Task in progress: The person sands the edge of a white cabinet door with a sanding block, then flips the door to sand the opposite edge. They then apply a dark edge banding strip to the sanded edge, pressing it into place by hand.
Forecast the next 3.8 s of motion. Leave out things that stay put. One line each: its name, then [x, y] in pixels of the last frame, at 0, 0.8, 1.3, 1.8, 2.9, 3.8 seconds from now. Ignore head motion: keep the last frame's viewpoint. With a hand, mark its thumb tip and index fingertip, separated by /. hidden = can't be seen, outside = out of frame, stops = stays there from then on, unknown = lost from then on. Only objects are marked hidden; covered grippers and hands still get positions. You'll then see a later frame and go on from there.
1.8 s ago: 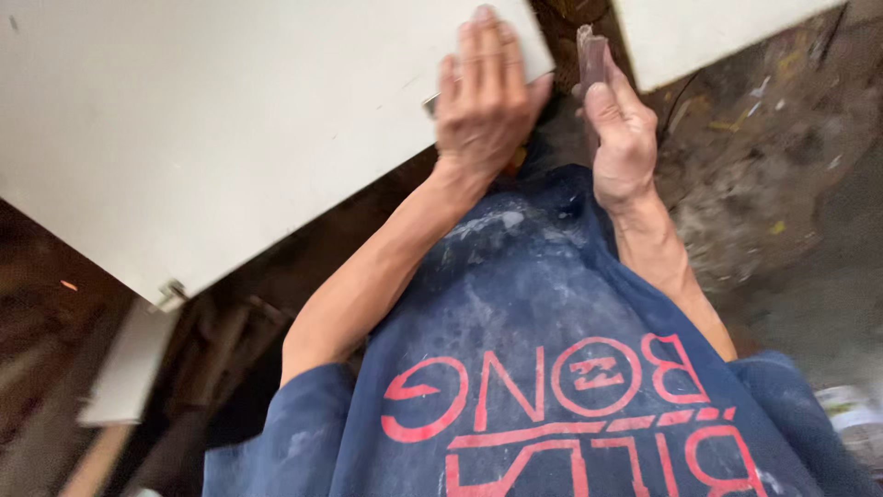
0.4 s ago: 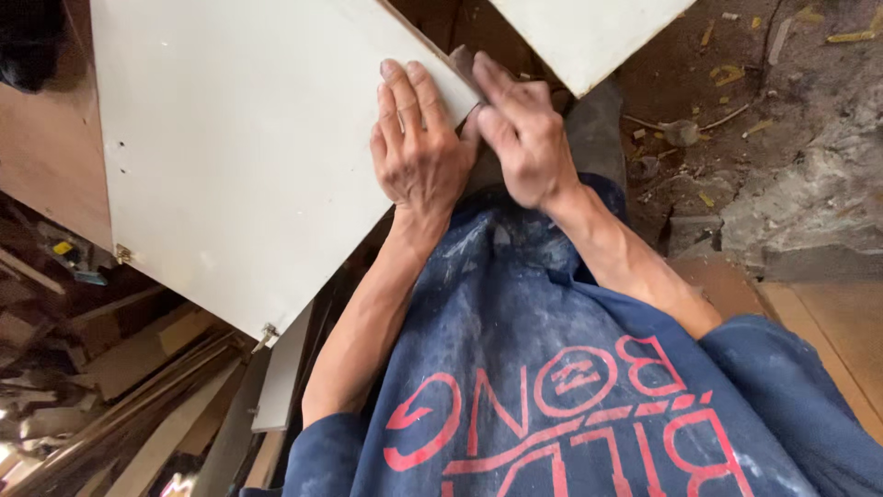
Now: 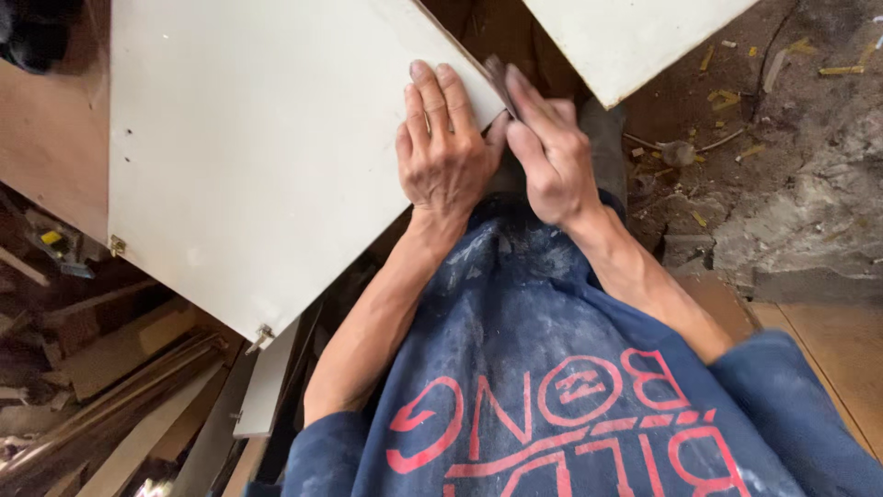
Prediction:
folded brown sandpaper block: [499, 83] [499, 87] [506, 37] [506, 82] [509, 75] [494, 57]
right hand: [514, 119]/[507, 70] [507, 113]/[506, 59] [527, 78]/[508, 33] [525, 133]/[524, 85] [525, 115]/[523, 67] [515, 113]/[514, 64]

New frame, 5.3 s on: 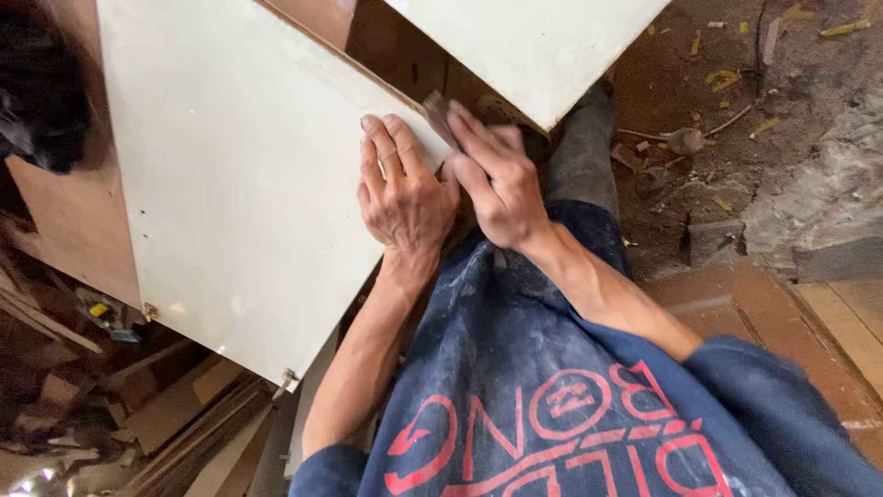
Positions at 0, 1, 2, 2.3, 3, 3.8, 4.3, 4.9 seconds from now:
folded brown sandpaper block: [440, 119] [464, 90] [427, 104] [501, 110] [476, 115] [490, 115] [484, 111] [466, 87]
left hand: [444, 142]/[386, 113] [455, 142]/[387, 112] [447, 141]/[386, 111] [444, 142]/[388, 114] [452, 144]/[403, 97] [481, 129]/[428, 98] [476, 120]/[429, 87] [469, 122]/[425, 88]
right hand: [458, 155]/[452, 107] [483, 127]/[466, 86] [454, 150]/[446, 105] [512, 129]/[504, 103] [491, 149]/[485, 106] [495, 133]/[486, 88] [489, 128]/[479, 81] [486, 125]/[482, 80]

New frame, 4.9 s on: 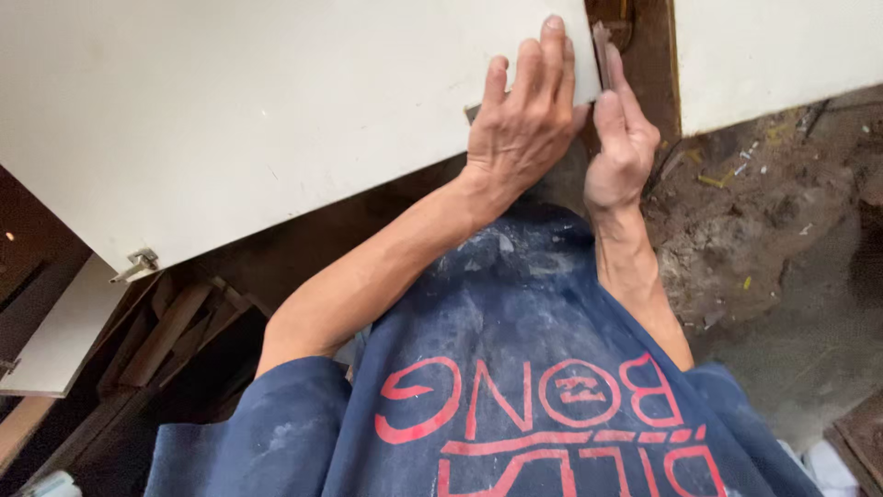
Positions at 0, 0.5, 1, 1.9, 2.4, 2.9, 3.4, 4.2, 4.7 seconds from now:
folded brown sandpaper block: [603, 59] [606, 43] [649, 66] [619, 45] [615, 34] [617, 30] [618, 26] [619, 20] outside
left hand: [569, 96]/[555, 38] [584, 88]/[564, 27] [574, 86]/[543, 22] [589, 74]/[567, 15] [591, 76]/[571, 13] [590, 76]/[573, 12] [581, 76]/[570, 12] [588, 69]/[576, 6] [594, 68]/[584, 7]
right hand: [610, 105]/[610, 62] [619, 98]/[616, 48] [664, 101]/[646, 53] [614, 85]/[629, 34] [610, 83]/[623, 34] [611, 80]/[629, 31] [614, 77]/[628, 28] [613, 75]/[624, 25] [638, 46]/outside

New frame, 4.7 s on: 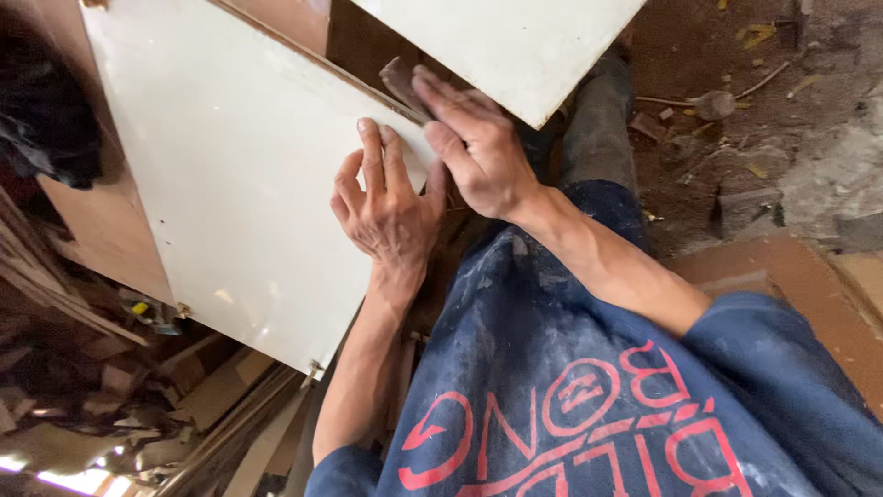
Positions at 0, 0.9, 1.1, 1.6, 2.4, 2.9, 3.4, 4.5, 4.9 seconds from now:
folded brown sandpaper block: [404, 87] [399, 125] [417, 138] [425, 136] [447, 106] [422, 130] [397, 155] [400, 134] [387, 136]
left hand: [433, 151]/[383, 128] [416, 156]/[363, 134] [423, 153]/[365, 136] [429, 153]/[374, 134] [428, 151]/[364, 137] [400, 147]/[368, 139] [404, 180]/[361, 151] [411, 140]/[353, 126] [397, 140]/[355, 119]
right hand: [436, 132]/[420, 85] [428, 165]/[420, 120] [426, 160]/[420, 120] [433, 160]/[427, 121] [467, 134]/[454, 97] [500, 142]/[495, 148] [426, 196]/[414, 151] [410, 154]/[399, 111] [404, 161]/[381, 120]

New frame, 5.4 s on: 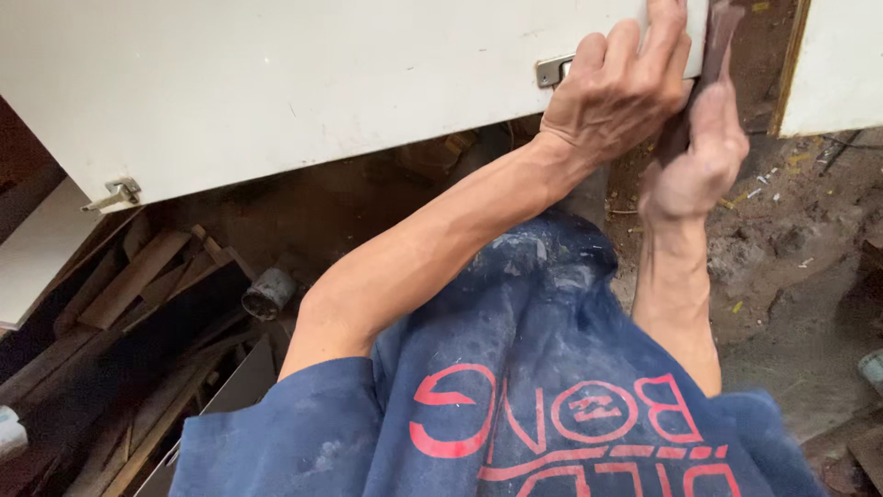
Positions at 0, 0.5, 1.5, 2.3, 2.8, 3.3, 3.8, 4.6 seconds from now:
folded brown sandpaper block: [713, 52] [709, 51] [715, 43] [746, 17] [700, 75] [689, 53] [675, 35] [685, 62]
left hand: [654, 39]/[635, 35] [649, 47]/[632, 41] [652, 40]/outside [681, 56]/outside [635, 92]/[639, 17] [632, 100]/[644, 32] [645, 94]/[628, 33] [624, 94]/[646, 25]
right hand: [724, 89]/[709, 29] [720, 82]/[706, 27] [727, 78]/[724, 10] [755, 59]/[747, 8] [696, 127]/[704, 75] [674, 121]/[689, 72] [666, 99]/[675, 48] [672, 117]/[687, 66]

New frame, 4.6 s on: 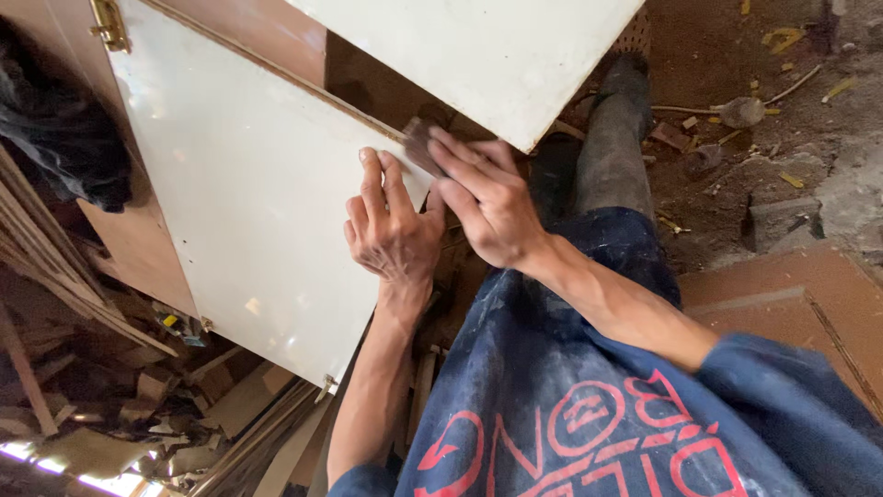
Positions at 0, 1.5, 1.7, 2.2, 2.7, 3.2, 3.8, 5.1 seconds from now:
folded brown sandpaper block: [422, 146] [416, 150] [412, 144] [408, 146] [443, 117] [406, 148] [388, 129] hidden
left hand: [428, 174]/[380, 151] [421, 178]/[374, 149] [419, 179]/[374, 151] [423, 175]/[376, 152] [428, 169]/[373, 153] [418, 169]/[369, 149] [420, 168]/[369, 150] [440, 174]/[359, 156]
right hand: [446, 181]/[434, 140] [443, 193]/[435, 152] [434, 185]/[427, 145] [427, 179]/[419, 137] [459, 140]/[440, 107] [426, 181]/[416, 138] [418, 170]/[409, 125] [493, 144]/[482, 139]

